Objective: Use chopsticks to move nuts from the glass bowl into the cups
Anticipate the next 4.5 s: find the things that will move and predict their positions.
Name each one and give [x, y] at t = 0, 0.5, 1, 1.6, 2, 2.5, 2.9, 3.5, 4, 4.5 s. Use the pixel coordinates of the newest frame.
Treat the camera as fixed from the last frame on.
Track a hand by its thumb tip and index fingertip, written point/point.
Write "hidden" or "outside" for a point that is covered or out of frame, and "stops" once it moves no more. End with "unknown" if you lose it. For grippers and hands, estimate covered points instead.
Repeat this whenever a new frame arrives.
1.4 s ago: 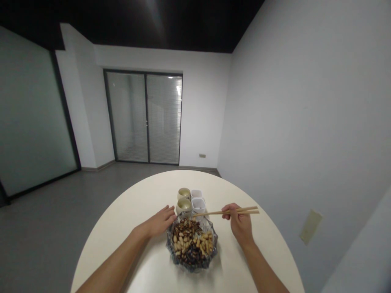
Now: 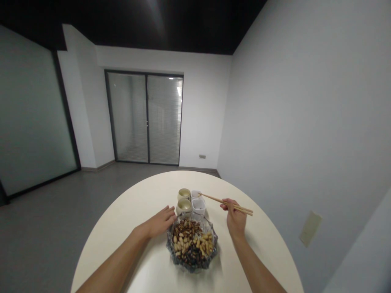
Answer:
pair of wooden chopsticks: [227, 203] [224, 203] [228, 205] [221, 216] [221, 221] [226, 219] [224, 218] [227, 218] stops
right hand: [229, 198]/[223, 201] [225, 199]/[220, 201] [233, 200]/[226, 203] [218, 209]/[216, 217] [208, 217]/[209, 225] [214, 211]/[216, 225] [213, 212]/[215, 226] [215, 210]/[214, 223] [215, 209]/[214, 222] [216, 207]/[214, 218]

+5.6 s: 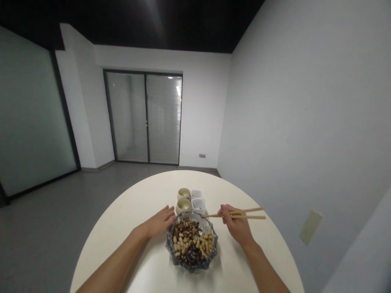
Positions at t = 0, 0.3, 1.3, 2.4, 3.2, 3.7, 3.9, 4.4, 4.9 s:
pair of wooden chopsticks: [233, 215] [233, 215] [232, 213] [225, 219] [223, 220] [222, 220] [215, 225] [220, 221] [220, 220]
right hand: [221, 205]/[218, 217] [221, 206]/[218, 217] [219, 204]/[216, 212] [213, 212]/[214, 226] [210, 214]/[211, 227] [208, 215]/[207, 222] [200, 222]/[200, 229] [205, 217]/[205, 223] [207, 215]/[208, 224]

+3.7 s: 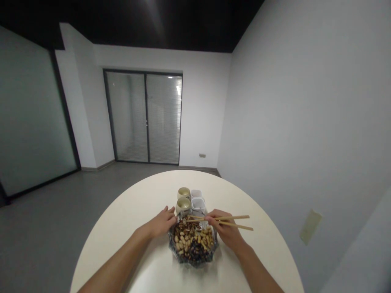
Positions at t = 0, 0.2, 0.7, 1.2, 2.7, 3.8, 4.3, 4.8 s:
pair of wooden chopsticks: [220, 221] [212, 226] [218, 222] [217, 220] [226, 217] [228, 216] stops
right hand: [206, 216]/[205, 222] [198, 223]/[198, 229] [203, 218]/[202, 224] [205, 216]/[206, 225] [213, 209]/[209, 217] [215, 208]/[210, 213] stops

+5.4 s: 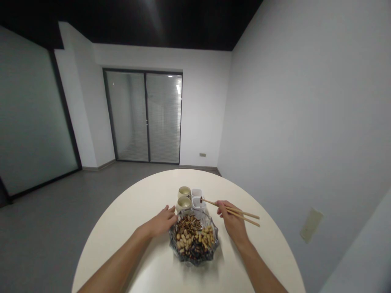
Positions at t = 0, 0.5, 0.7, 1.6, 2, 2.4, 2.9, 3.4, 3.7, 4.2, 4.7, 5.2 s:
pair of wooden chopsticks: [230, 210] [227, 210] [228, 210] [216, 218] [215, 221] [220, 217] [221, 216] [222, 215] [223, 214] [229, 211] stops
small reddish-brown nut: hidden hidden hidden hidden hidden hidden [188, 212] [189, 209] [190, 207] [198, 198] [199, 205] hidden
right hand: [218, 202]/[215, 206] [215, 203]/[212, 210] [217, 202]/[213, 209] [204, 215]/[202, 221] [203, 217]/[201, 224] [206, 212]/[205, 220] [208, 211]/[206, 218] [210, 210]/[206, 216] [210, 210]/[207, 216] [216, 203]/[212, 206] stops

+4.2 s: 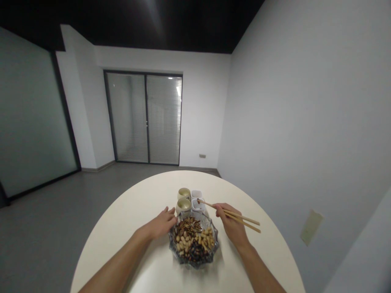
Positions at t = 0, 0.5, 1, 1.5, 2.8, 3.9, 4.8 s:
pair of wooden chopsticks: [229, 213] [226, 212] [227, 212] [219, 216] [222, 218] [220, 218] [228, 217]
right hand: [217, 205]/[212, 208] [214, 206]/[211, 211] [215, 205]/[212, 209] [210, 211]/[206, 219] [210, 212]/[206, 218] [209, 213]/[207, 221] [215, 210]/[210, 214]

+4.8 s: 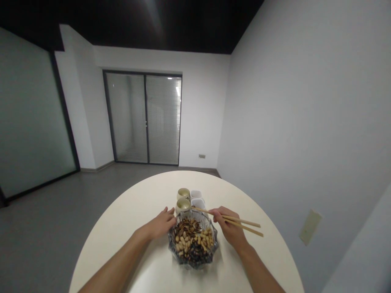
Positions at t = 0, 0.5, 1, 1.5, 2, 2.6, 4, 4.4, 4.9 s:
pair of wooden chopsticks: [227, 218] [228, 218] [230, 217] [229, 215] [227, 213] [228, 213] [230, 216] [220, 219] [218, 221]
pale yellow nut: hidden hidden hidden hidden hidden hidden [200, 226] [190, 223] [190, 223]

